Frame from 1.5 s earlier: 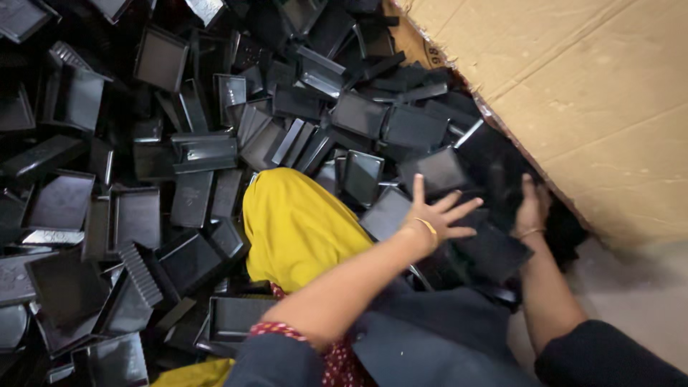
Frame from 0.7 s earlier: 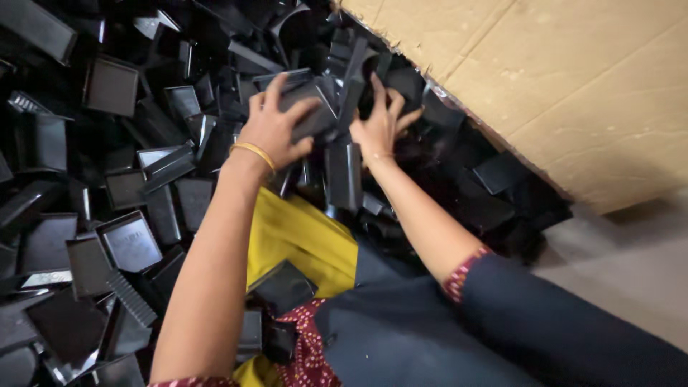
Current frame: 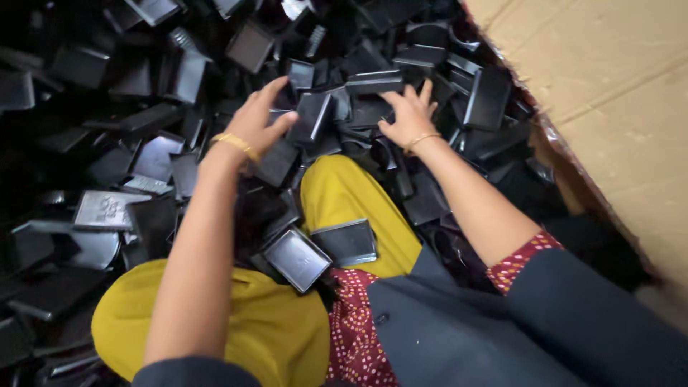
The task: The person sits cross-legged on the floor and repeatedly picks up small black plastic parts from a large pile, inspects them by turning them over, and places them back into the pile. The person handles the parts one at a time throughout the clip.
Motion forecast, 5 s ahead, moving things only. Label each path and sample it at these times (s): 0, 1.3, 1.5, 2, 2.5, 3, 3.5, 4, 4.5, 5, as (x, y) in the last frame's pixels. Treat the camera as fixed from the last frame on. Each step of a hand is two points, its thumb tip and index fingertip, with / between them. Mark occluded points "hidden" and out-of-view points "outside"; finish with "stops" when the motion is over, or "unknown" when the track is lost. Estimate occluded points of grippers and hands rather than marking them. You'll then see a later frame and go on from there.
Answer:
black ribbed plastic tray: hidden (300, 208) (305, 211) (332, 227) hidden hidden hidden hidden hidden hidden
black plastic lid: hidden (324, 207) (326, 209) (336, 241) hidden hidden hidden hidden hidden hidden
black ribbed plastic tray: hidden (206, 219) (206, 219) (206, 219) (206, 219) (211, 207) (254, 174) (305, 194) (320, 211) hidden
black plastic lid: hidden hidden hidden hidden hidden (415, 163) (394, 172) (331, 182) (328, 213) hidden
left hand: (291, 119)/(281, 79) (259, 186)/(275, 158) (263, 181)/(295, 160) (288, 190)/(307, 196) (292, 195)/(282, 203) (247, 216)/(239, 213) (224, 171)/(239, 148) (281, 168)/(314, 151) (278, 169)/(300, 177) (357, 215)/(346, 201)
right hand: (379, 126)/(380, 92) (341, 247)/(327, 189) (338, 246)/(329, 191) (354, 241)/(337, 220) (510, 144)/(497, 131) (406, 172)/(415, 139) (388, 199)/(395, 166) (339, 224)/(349, 154) (352, 224)/(339, 204) (540, 73)/(536, 55)

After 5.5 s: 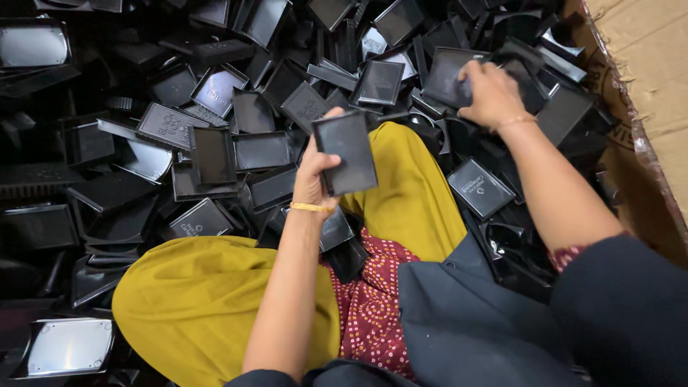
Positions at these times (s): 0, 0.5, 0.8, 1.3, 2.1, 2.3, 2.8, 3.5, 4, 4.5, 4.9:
black plastic lid with logo: (345, 154) (376, 159) (420, 212) (420, 212) (420, 212) (420, 212) (420, 212) (420, 212) (420, 212) (420, 212) (412, 219)
black plastic lid with logo: (451, 75) (403, 129) (445, 125) (422, 122) (372, 174) (371, 176) hidden hidden hidden hidden hidden
black ribbed plastic tray: (334, 128) (334, 128) (334, 111) (344, 112) (374, 160) (372, 162) hidden hidden hidden hidden hidden
black plastic lid with logo: (479, 189) (479, 189) (479, 189) (479, 189) (479, 189) (479, 189) (479, 189) (405, 132) (389, 160) hidden hidden
left hand: (336, 152)/(342, 115) (365, 128)/(381, 120) (344, 130)/(326, 109) (306, 111)/(313, 84) (328, 109)/(358, 133) (320, 115)/(349, 141) (303, 112)/(288, 98) (368, 104)/(399, 98) (340, 101)/(365, 127) (336, 103)/(328, 87) (331, 122)/(324, 96)
right hand: (460, 115)/(465, 77) (399, 174)/(423, 124) (435, 166)/(462, 123) (414, 168)/(437, 119) (389, 195)/(388, 171) (387, 196)/(400, 176) (520, 167)/(532, 151) (402, 172)/(420, 130) (399, 191)/(412, 166) (655, 97)/(639, 80) (447, 229)/(404, 193)

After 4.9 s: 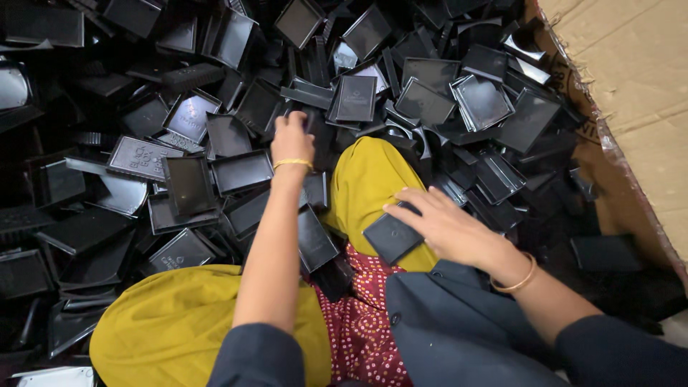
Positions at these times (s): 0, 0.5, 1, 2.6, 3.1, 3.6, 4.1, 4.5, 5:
black plastic lid with logo: (393, 233) (382, 146) (380, 154) hidden hidden hidden hidden hidden hidden
black ribbed plastic tray: (303, 118) (338, 149) (367, 153) hidden hidden hidden hidden hidden hidden
black ribbed plastic tray: hidden hidden hidden hidden (308, 126) (362, 130) (375, 159) (378, 143) hidden
black plastic lid: (424, 104) (424, 104) (424, 104) (424, 104) (418, 98) (385, 120) (370, 170) (378, 148) hidden
left hand: (311, 136)/(302, 111) (303, 118)/(333, 108) (345, 125)/(370, 114) (334, 119)/(328, 120) (316, 141)/(311, 126) (356, 132)/(357, 88) (348, 107)/(361, 116) (338, 102)/(345, 116) (262, 121)/(252, 105)
right hand: (433, 235)/(387, 203) (377, 188)/(392, 144) (370, 192)/(389, 153) (546, 97)/(533, 97) (424, 125)/(421, 85) (391, 144)/(404, 105) (388, 166)/(376, 154) (414, 155)/(428, 149) (490, 119)/(505, 110)

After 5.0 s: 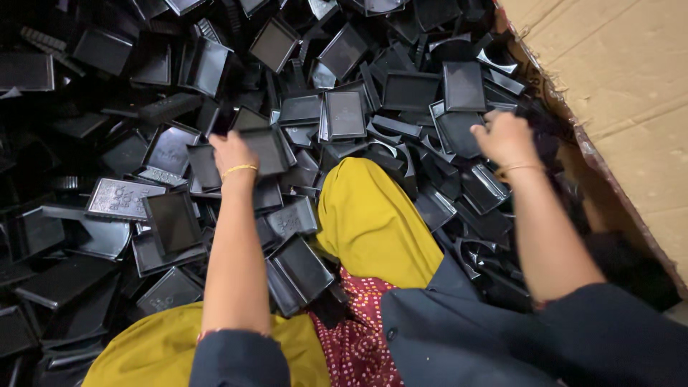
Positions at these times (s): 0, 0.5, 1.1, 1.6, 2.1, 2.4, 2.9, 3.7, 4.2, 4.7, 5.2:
black ribbed plastic tray: (258, 151) (300, 165) (370, 175) (371, 195) (612, 58) hidden hidden hidden hidden hidden hidden
black plastic lid: (464, 131) (430, 151) (385, 172) (367, 206) (613, 61) hidden hidden hidden hidden hidden hidden
black ribbed plastic tray: hidden hidden hidden hidden hidden hidden (300, 194) (359, 213) (553, 69) hidden hidden
black plastic lid: hidden hidden hidden hidden hidden hidden (381, 198) (356, 226) (554, 72) hidden hidden
black ribbed plastic tray: hidden hidden hidden hidden hidden hidden hidden hidden hidden (297, 192) (332, 174)
black plastic lid: hidden hidden hidden hidden hidden hidden hidden hidden hidden (436, 160) (390, 209)
left hand: (247, 143)/(236, 128) (275, 154)/(286, 114) (345, 136)/(378, 125) (333, 136)/(357, 161) (312, 171)/(303, 170) (306, 173)/(301, 184) (316, 210)/(304, 172) (326, 162)/(344, 176) (325, 168)/(319, 183) (317, 192)/(310, 196) (299, 167)/(295, 137)
right hand: (473, 125)/(486, 114) (430, 173)/(445, 150) (381, 199)/(400, 158) (386, 218)/(379, 198) (573, 113)/(572, 85) (464, 153)/(482, 99) (384, 222)/(380, 175) (373, 225)/(358, 204) (627, 83)/(577, 76) (436, 178)/(441, 146) (384, 240)/(396, 189)

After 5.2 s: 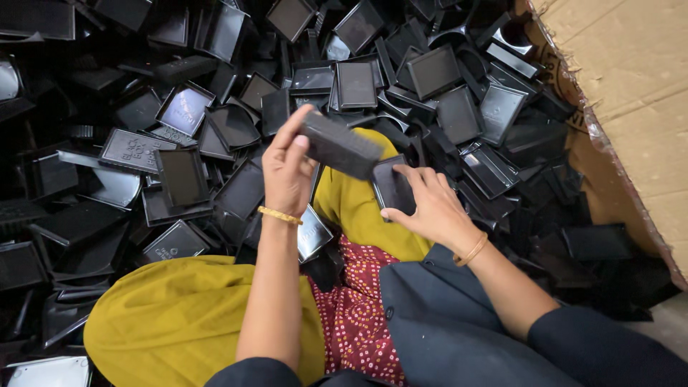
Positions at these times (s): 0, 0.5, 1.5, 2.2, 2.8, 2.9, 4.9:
black ribbed plastic tray: (340, 145) (341, 168) (625, 32) hidden hidden hidden hidden
black plastic lid: (393, 187) (366, 157) (625, 34) hidden hidden hidden hidden
black ribbed plastic tray: hidden hidden hidden (320, 135) (363, 157) (364, 159) hidden
left hand: (307, 134)/(306, 105) (312, 131)/(343, 115) (324, 150)/(316, 157) (299, 137)/(301, 106) (319, 121)/(354, 116) (323, 123)/(356, 120) (284, 196)/(258, 186)
right hand: (385, 216)/(401, 167) (370, 196)/(383, 144) (608, 73)/(601, 65) (460, 146)/(464, 140) (437, 156)/(440, 168) (442, 144)/(441, 161) outside

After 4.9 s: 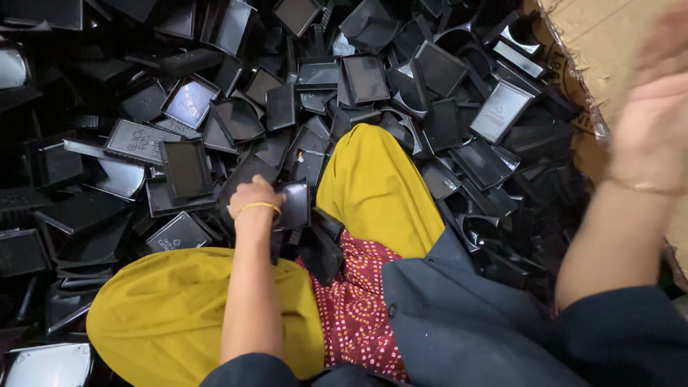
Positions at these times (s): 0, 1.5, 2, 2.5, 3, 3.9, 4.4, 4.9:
black ribbed plastic tray: hidden (309, 160) (312, 172) (318, 176) (325, 181) hidden hidden hidden
black plastic lid: hidden (389, 163) (335, 160) (334, 171) (324, 194) hidden hidden hidden
black ribbed plastic tray: hidden hidden hidden hidden hidden (323, 146) (333, 183) (340, 197)
black plastic lid: hidden hidden hidden hidden hidden (423, 135) (345, 181) (351, 194)
left hand: (286, 192)/(260, 181) (308, 174)/(303, 145) (277, 143)/(310, 124) (292, 147)/(320, 131) (274, 149)/(297, 161) (292, 142)/(302, 121) (316, 147)/(343, 132) (313, 146)/(350, 153)
right hand: outside (383, 196)/(398, 148) (339, 197)/(349, 147) (337, 208)/(341, 165) (332, 207)/(346, 190) (432, 161)/(419, 114) (343, 186)/(345, 148) (343, 194)/(338, 173)

